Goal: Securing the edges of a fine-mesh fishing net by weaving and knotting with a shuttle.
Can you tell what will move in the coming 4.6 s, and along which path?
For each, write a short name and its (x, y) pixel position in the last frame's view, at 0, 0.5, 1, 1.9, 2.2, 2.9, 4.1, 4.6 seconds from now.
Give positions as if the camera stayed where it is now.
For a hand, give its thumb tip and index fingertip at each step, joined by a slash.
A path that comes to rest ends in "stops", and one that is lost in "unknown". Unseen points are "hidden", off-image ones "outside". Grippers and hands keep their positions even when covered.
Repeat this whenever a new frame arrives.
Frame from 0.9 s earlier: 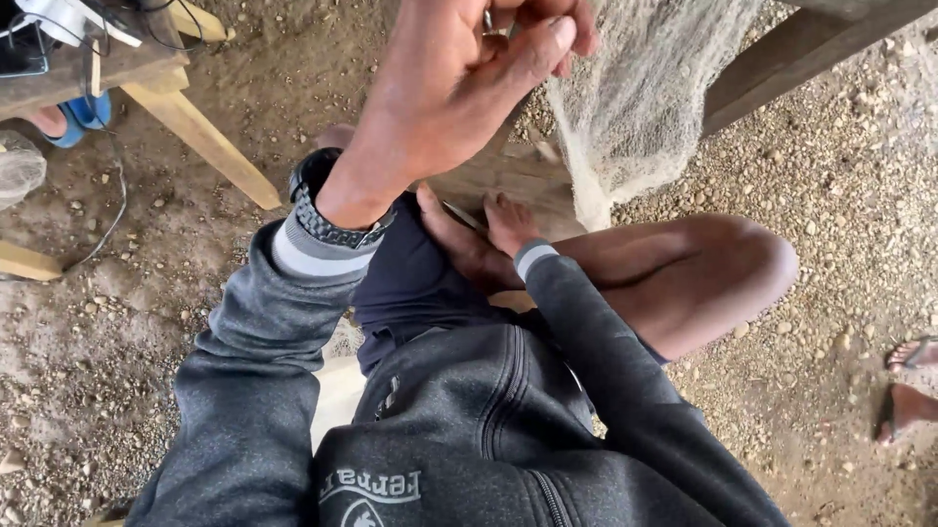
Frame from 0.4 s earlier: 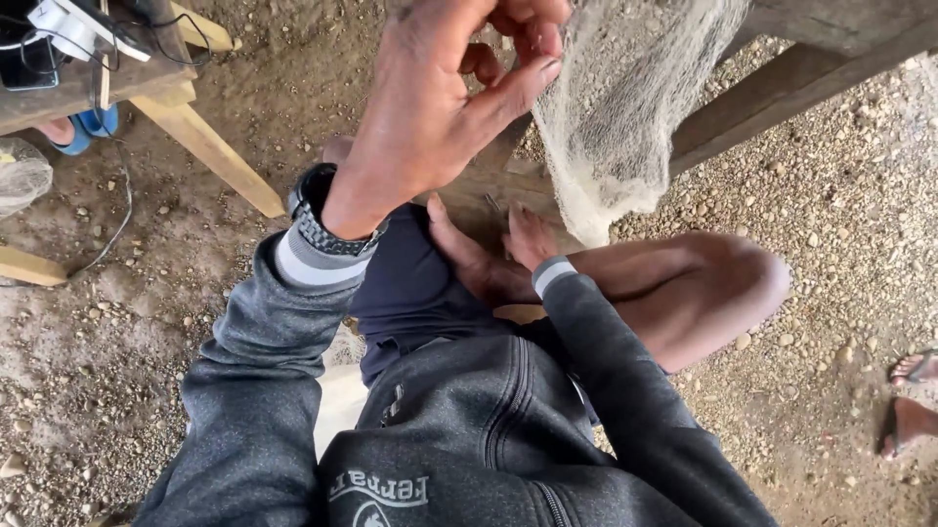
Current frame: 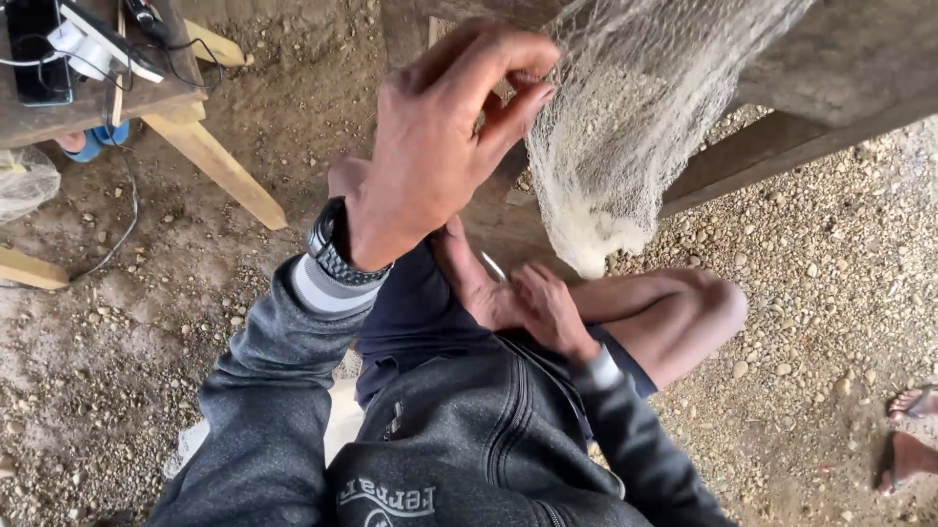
white fine-mesh fishing net: (630, 124) (674, 105) (702, 98) (678, 86) (684, 87) (667, 82) (662, 84) (675, 92)
metal scissors: (500, 275) (538, 332) (555, 346) (600, 209) (614, 187) (575, 154) (577, 191) (534, 309)
left hand: (549, 78)/(544, 55) (581, 150)/(572, 145) (605, 187)/(603, 178) (584, 183)/(579, 173) (587, 177)/(583, 164) (567, 179)/(569, 174) (547, 157)/(553, 161) (556, 145)/(560, 142)
right hand: (490, 279)/(467, 243) (545, 358)/(529, 356) (576, 386)/(551, 368) (579, 358)/(605, 315) (581, 338)/(578, 268) (601, 321)/(616, 228) (579, 329)/(592, 302) (531, 346)/(535, 328)

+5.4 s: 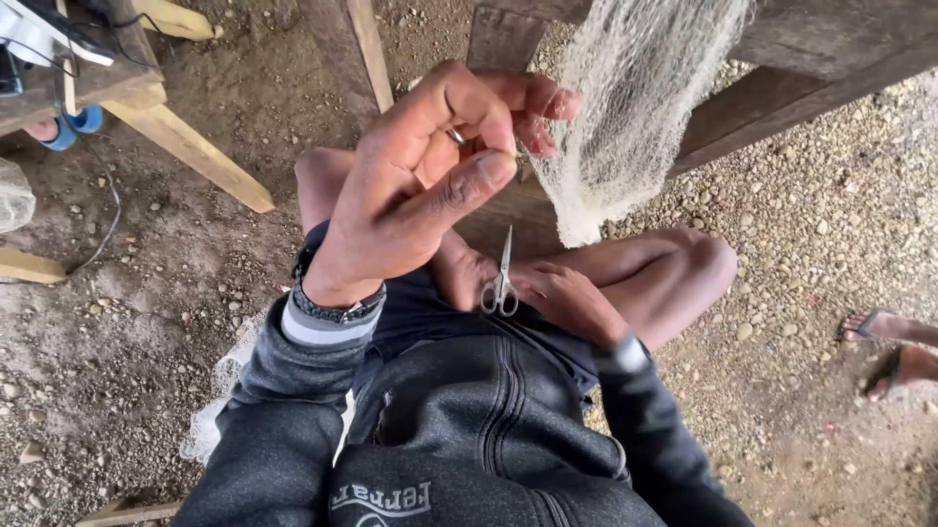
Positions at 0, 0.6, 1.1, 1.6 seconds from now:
white fine-mesh fishing net: (633, 105) (625, 123) (661, 106) (636, 105)
left hand: (506, 159)/(501, 155) (505, 183)/(501, 180) (517, 168)/(516, 170) (583, 95)/(537, 67)
right hand: (517, 291)/(515, 279) (529, 427)/(516, 372) (437, 248)/(439, 250) (790, 308)/(752, 295)

